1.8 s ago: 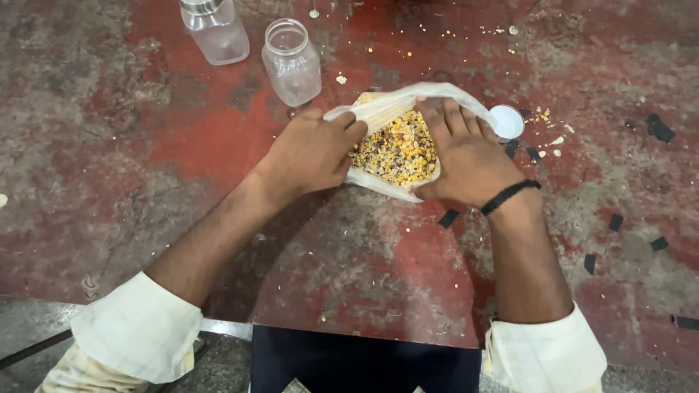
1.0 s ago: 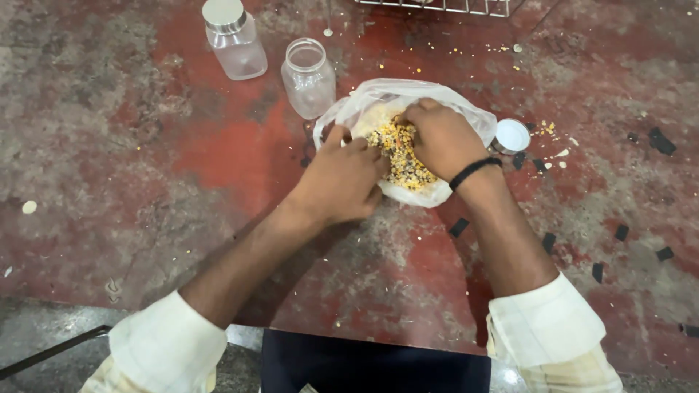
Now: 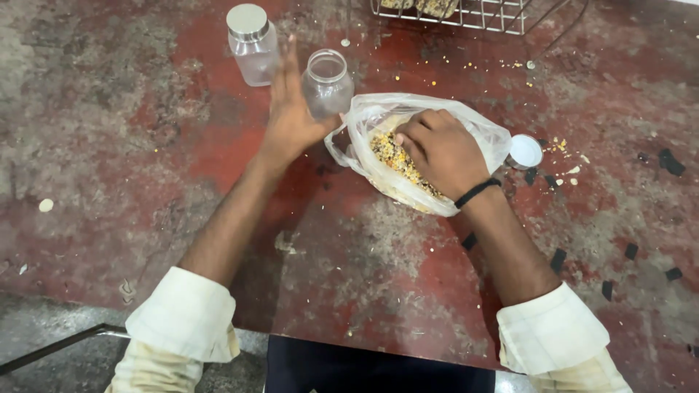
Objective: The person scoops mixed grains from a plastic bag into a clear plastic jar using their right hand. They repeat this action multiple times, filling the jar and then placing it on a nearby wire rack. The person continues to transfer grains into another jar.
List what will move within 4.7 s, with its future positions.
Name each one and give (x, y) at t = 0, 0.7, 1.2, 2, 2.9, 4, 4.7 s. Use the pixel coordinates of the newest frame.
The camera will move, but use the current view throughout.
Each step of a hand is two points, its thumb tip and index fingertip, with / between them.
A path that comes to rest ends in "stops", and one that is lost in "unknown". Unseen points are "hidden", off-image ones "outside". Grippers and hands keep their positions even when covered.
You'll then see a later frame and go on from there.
open clear plastic jar: (328, 85) (368, 106) (344, 90) (376, 118) (400, 133) (366, 104) (359, 98)
left hand: (343, 118)/(288, 32) (374, 140)/(355, 75) (359, 120)/(320, 68) (386, 151)/(361, 85) (404, 167)/(398, 99) (379, 133)/(343, 76) (374, 131)/(337, 77)
right hand: (400, 141)/(400, 135) (420, 137)/(415, 126) (382, 141)/(397, 138) (422, 77)/(432, 101) (470, 22)/(458, 60) (412, 109)/(422, 120) (393, 158)/(403, 149)

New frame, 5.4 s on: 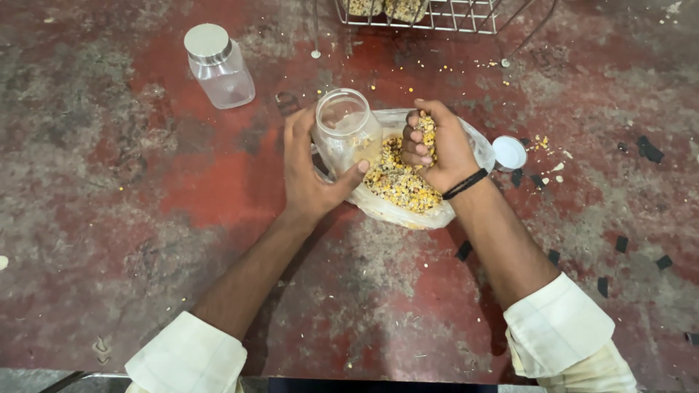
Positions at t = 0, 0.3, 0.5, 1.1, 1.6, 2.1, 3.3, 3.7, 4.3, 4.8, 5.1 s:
open clear plastic jar: (347, 133) (355, 139) (365, 143) (385, 165) (387, 160) (384, 160) (383, 162) (386, 164) (361, 140) (379, 155) (379, 153)
left hand: (365, 162)/(321, 106) (371, 170)/(334, 107) (378, 176)/(343, 112) (390, 198)/(378, 131) (392, 195)/(376, 129) (391, 196)/(375, 128) (389, 197)/(367, 117) (388, 199)/(372, 127) (379, 172)/(339, 110) (386, 186)/(361, 122) (386, 187)/(362, 121)
right hand: (420, 102)/(419, 122) (410, 107)/(418, 128) (410, 102)/(419, 122) (449, 48)/(449, 84) (448, 54)/(442, 84) (443, 54)/(438, 90) (435, 65)/(428, 98) (463, 51)/(455, 100) (397, 166)/(402, 146) (426, 136)/(437, 129) (434, 136)/(421, 126)

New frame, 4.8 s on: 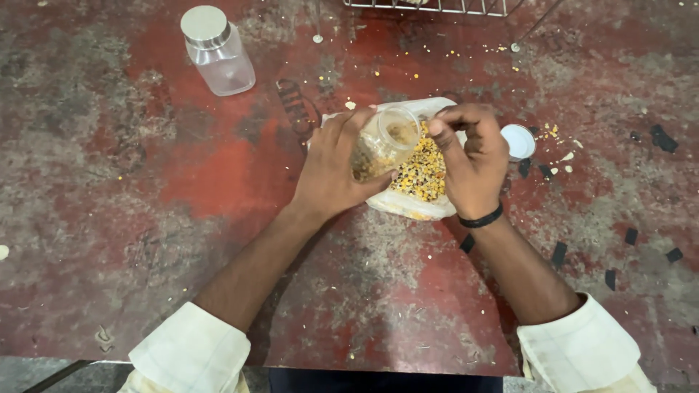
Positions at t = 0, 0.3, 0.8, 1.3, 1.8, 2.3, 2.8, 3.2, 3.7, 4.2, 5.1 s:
open clear plastic jar: (384, 144) (384, 142) (362, 125) (358, 124) (354, 119) (376, 137) (389, 150) stops
left hand: (392, 176)/(367, 110) (392, 178)/(368, 110) (382, 156)/(340, 94) (379, 153)/(332, 94) (376, 151)/(326, 91) (390, 171)/(355, 101) (394, 186)/(376, 117) stops
right hand: (434, 124)/(445, 117) (442, 124)/(429, 114) (397, 185)/(397, 152) (386, 168)/(394, 153) (393, 144)/(404, 149) (425, 76)/(444, 108) (447, 6)/(464, 56) (430, 21)/(442, 69) (427, 24)/(435, 70) (420, 28)/(430, 74) (413, 38)/(431, 86)

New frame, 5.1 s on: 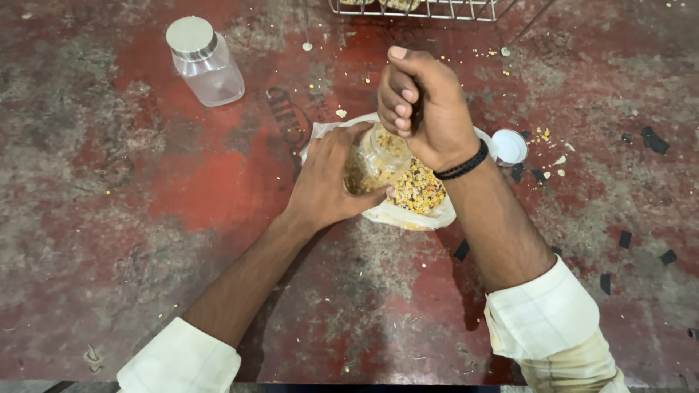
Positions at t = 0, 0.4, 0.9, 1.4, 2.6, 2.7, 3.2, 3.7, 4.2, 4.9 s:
open clear plastic jar: (378, 158) (368, 150) (353, 139) (349, 138) (372, 156) (377, 154) (401, 160) (398, 161) stops
left hand: (387, 192)/(366, 123) (382, 184)/(351, 116) (373, 170)/(328, 108) (370, 167)/(326, 107) (384, 189)/(355, 121) (387, 188)/(358, 121) (407, 192)/(392, 122) (404, 192)/(388, 124) stops
right hand: (400, 50)/(420, 97) (447, 48)/(457, 92) (394, 154)/(413, 147) (383, 176)/(384, 151) (431, 93)/(431, 122) (442, 92)/(433, 117) (434, 93)/(438, 125) (458, 54)/(469, 94) (455, 33)/(458, 84) (438, 42)/(443, 87)

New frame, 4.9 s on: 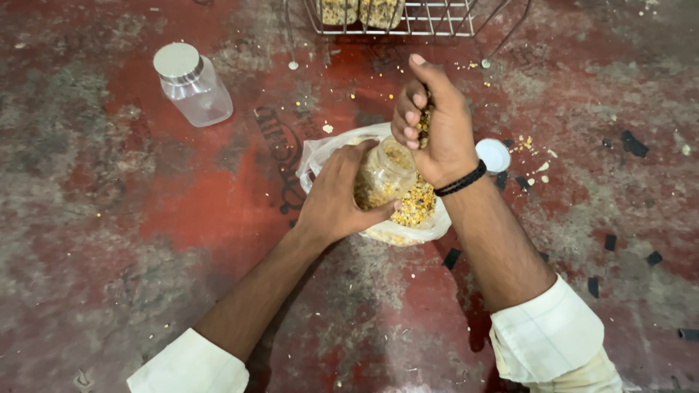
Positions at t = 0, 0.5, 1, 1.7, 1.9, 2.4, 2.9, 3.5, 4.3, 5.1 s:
open clear plastic jar: (386, 174) (384, 173) (381, 173) (329, 137) (326, 137) (323, 136) (323, 140) (325, 139) (325, 138) (348, 151)
left hand: (395, 206)/(372, 140) (393, 206)/(371, 139) (390, 208)/(369, 140) (355, 158)/(298, 114) (354, 158)/(295, 113) (352, 158)/(292, 113) (353, 159)/(292, 116) (354, 160)/(289, 116) (356, 161)/(290, 114) (369, 177)/(322, 121)
right hand: (420, 60)/(427, 101) (413, 63)/(421, 104) (398, 75)/(418, 112) (377, 156)/(375, 146) (384, 172)/(362, 155) (381, 201)/(356, 183) (387, 174)/(360, 146) (402, 185)/(375, 165) (367, 179)/(375, 174) (401, 96)/(419, 122)

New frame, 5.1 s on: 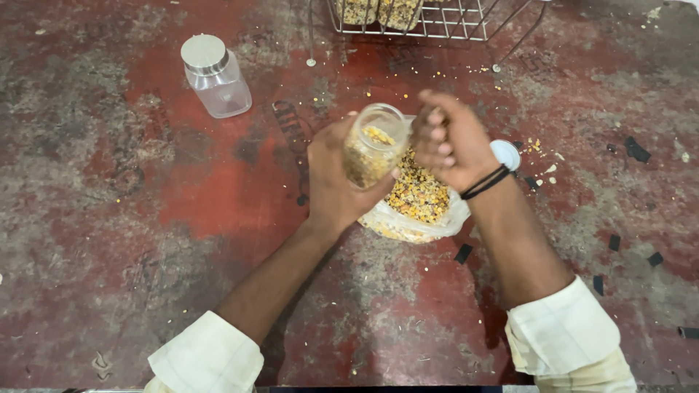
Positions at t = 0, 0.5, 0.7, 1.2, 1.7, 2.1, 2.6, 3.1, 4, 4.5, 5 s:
open clear plastic jar: (375, 146) (406, 168) (405, 169) (404, 169) (403, 166) (400, 165) (362, 131) (347, 127) (349, 135) (365, 138) (389, 158)
left hand: (393, 173)/(351, 116) (410, 202)/(394, 138) (411, 202)/(392, 138) (412, 200)/(393, 139) (409, 198)/(390, 134) (408, 197)/(390, 134) (385, 156)/(336, 106) (374, 153)/(317, 105) (378, 158)/(315, 112) (385, 165)/(335, 111) (404, 191)/(371, 127)
right hand: (426, 95)/(444, 121) (467, 48)/(470, 87) (453, 55)/(455, 93) (446, 61)/(449, 99) (436, 65)/(441, 104) (445, 59)/(459, 108) (405, 129)/(408, 138) (361, 208)/(367, 183) (403, 125)/(401, 150) (411, 113)/(422, 144) (440, 90)/(447, 130)

